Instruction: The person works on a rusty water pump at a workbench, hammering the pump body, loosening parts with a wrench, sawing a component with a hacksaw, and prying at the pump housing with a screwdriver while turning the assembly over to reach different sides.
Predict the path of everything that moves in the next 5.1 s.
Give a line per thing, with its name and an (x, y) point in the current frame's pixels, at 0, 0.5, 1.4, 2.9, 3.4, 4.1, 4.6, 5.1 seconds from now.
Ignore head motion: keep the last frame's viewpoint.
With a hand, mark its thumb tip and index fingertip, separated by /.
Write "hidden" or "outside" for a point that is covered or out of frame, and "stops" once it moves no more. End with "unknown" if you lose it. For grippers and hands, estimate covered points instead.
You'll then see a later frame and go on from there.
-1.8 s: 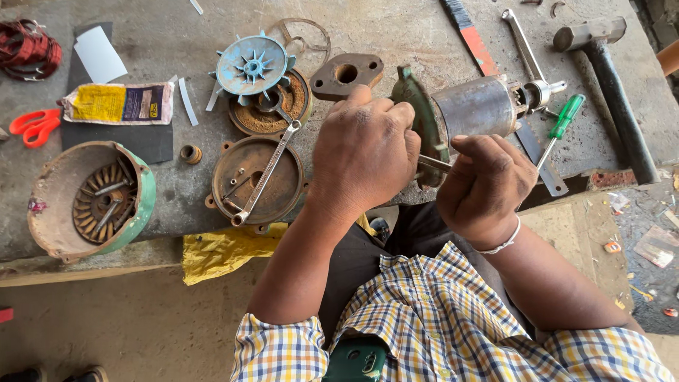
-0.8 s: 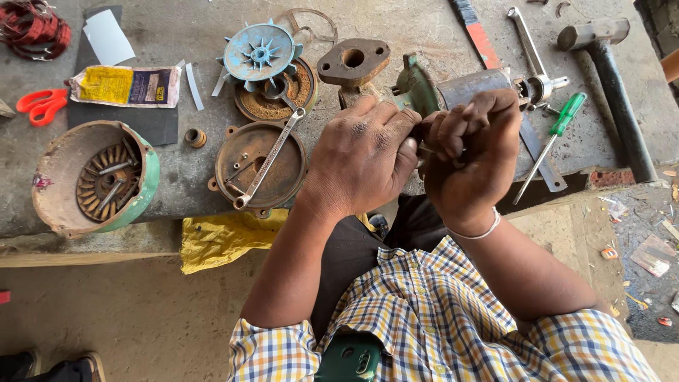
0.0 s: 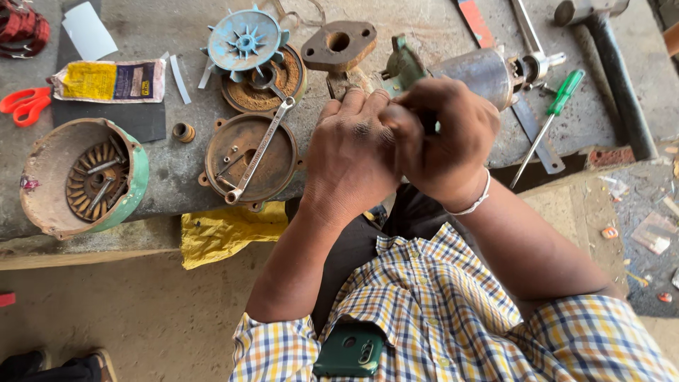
rusty water pump assembly: (412, 74) (359, 86) (401, 71) (410, 84) (408, 52) (406, 62) (407, 59) (411, 54)
orange and black hacksaw blade: (484, 40) (484, 40) (484, 40) (484, 40) (484, 40) (484, 40) outside hidden
green-handled screwdriver: (551, 120) (551, 120) (551, 120) (551, 120) (551, 120) (551, 120) (544, 103) (575, 66)
left hand: (401, 138)/(394, 116) (391, 141)/(388, 127) (395, 135)/(400, 86) (416, 167)/(379, 148) (383, 104)/(351, 88) (378, 122)/(340, 104) (378, 129)/(347, 115) (385, 126)/(351, 106)
right hand: (386, 105)/(414, 99) (380, 58)/(383, 61) (448, 19)/(448, 32) (555, 98)/(555, 91) (414, 126)/(430, 97) outside outside unknown

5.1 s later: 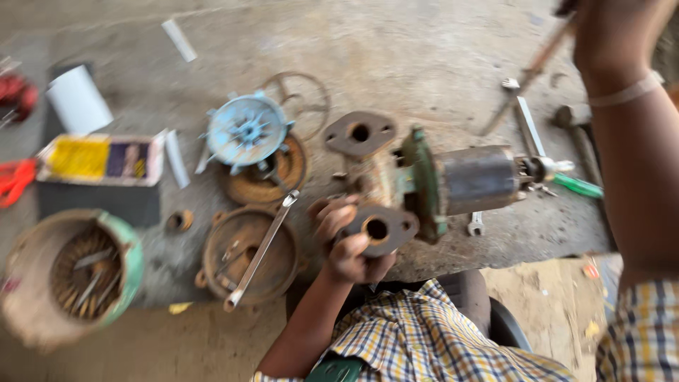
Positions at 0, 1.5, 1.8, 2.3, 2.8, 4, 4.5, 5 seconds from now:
rusty water pump assembly: (421, 184) (424, 191) (423, 188) (423, 181) (424, 181) (413, 161) (421, 173) (418, 166)
orange and black hacksaw blade: hidden (532, 289) (509, 219) hidden (461, 197) (456, 356) (569, 217) (553, 282)
left hand: (393, 247)/(362, 236) (397, 215)/(356, 185) (398, 215)/(357, 184) (402, 219)/(364, 184) (401, 218)/(376, 184) stops

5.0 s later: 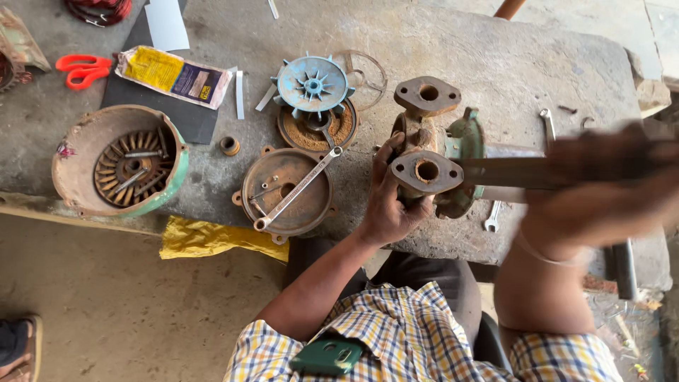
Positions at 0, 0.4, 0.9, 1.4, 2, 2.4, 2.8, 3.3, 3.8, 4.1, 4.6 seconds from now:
rusty water pump assembly: (462, 151) (465, 157) (461, 147) (470, 153) (468, 151) (468, 148) (470, 150) (471, 146) (474, 152) (473, 149) (472, 142)
orange and black hacksaw blade: (615, 170) (624, 172) (596, 172) (616, 197) (581, 225) (601, 240) (616, 231) (579, 252) (630, 272) (636, 265) (594, 231)
right hand: outside/(613, 175) outside/(605, 170) (646, 205)/(573, 169) (658, 233)/(622, 197) (639, 250)/(609, 224) (614, 238)/(586, 228) (629, 231)/(581, 221) (606, 254)/(620, 229) (611, 250)/(578, 230) (616, 267)/(614, 234) (654, 254)/(642, 233)

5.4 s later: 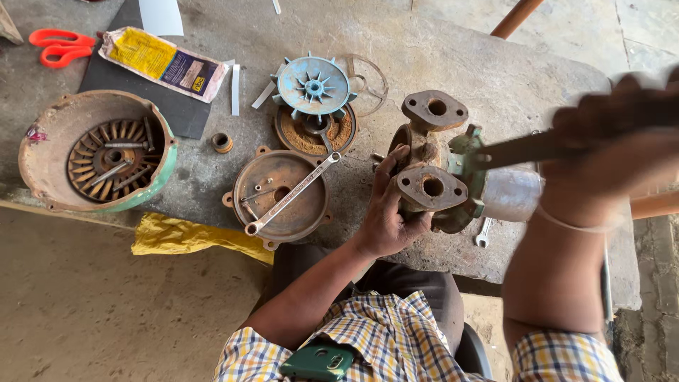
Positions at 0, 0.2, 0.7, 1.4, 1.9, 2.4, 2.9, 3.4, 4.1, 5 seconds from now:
rusty water pump assembly: (467, 178) (467, 181) (444, 154) (437, 150) (465, 184) (448, 164) (463, 175) (467, 174) (466, 169) (458, 162)
orange and black hacksaw blade: (626, 119) (588, 93) (561, 102) (551, 102) (595, 121) (590, 121) (599, 279) (605, 277) (585, 255) (585, 200)
right hand: outside/(618, 127) (659, 81)/(582, 116) (667, 49)/(567, 91) (665, 50)/(580, 90) (676, 64)/(600, 106) (635, 108)/(579, 122) (642, 308)/(618, 292) (621, 319)/(598, 300) (588, 257)/(572, 255) (572, 197)/(549, 200)

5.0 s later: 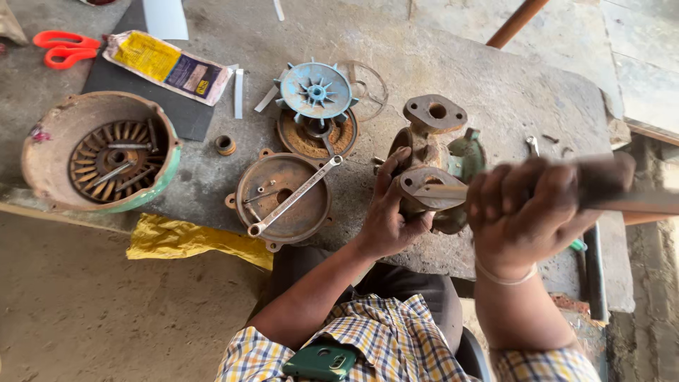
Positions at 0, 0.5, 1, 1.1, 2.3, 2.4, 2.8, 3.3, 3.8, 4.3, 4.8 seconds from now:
rusty water pump assembly: (458, 164) (466, 170) (461, 168) (467, 173) (468, 175) (459, 168) (460, 165) (460, 165) (462, 182) (469, 178) (470, 173)
orange and black hacksaw blade: (584, 198) (611, 217) (580, 234) (595, 249) (617, 269) (566, 251) (601, 243) (576, 236) (623, 216) (664, 108) (613, 73)
left hand: (433, 211)/(422, 171) (434, 213)/(423, 173) (432, 209)/(422, 171) (433, 210)/(424, 173) (434, 208)/(426, 176) (433, 208)/(425, 174) (432, 210)/(422, 173) (432, 209)/(424, 173) (433, 215)/(420, 174) (447, 186)/(436, 170) (440, 186)/(429, 190)
right hand: (571, 195)/(549, 199) (609, 208)/(607, 197) (576, 222)/(552, 225) (592, 235)/(559, 236) (574, 244)/(546, 266) (585, 230)/(557, 248) (599, 235)/(567, 242) (590, 229)/(562, 226) (618, 220)/(584, 206) outside/(667, 89) (678, 42)/(617, 62)

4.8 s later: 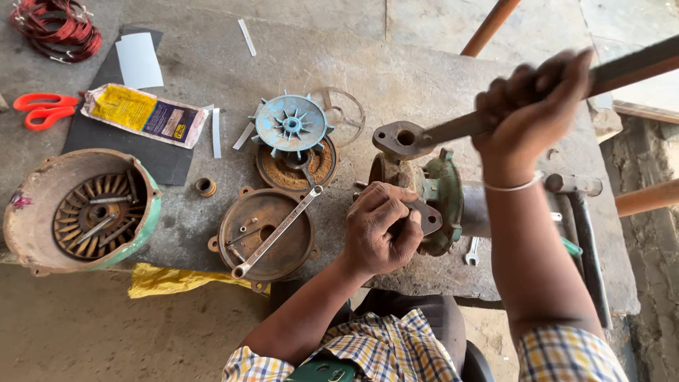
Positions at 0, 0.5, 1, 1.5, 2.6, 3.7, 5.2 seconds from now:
orange and black hacksaw blade: (573, 87) (606, 84) (590, 81) (558, 108) (596, 124) (552, 79) (480, 37)
right hand: (631, 54)/(575, 76) (640, 64)/(585, 88) (638, 53)/(570, 97) (602, 79)/(549, 111) (658, 137)/(596, 137) (611, 36)/(552, 83) outside/(494, 60)

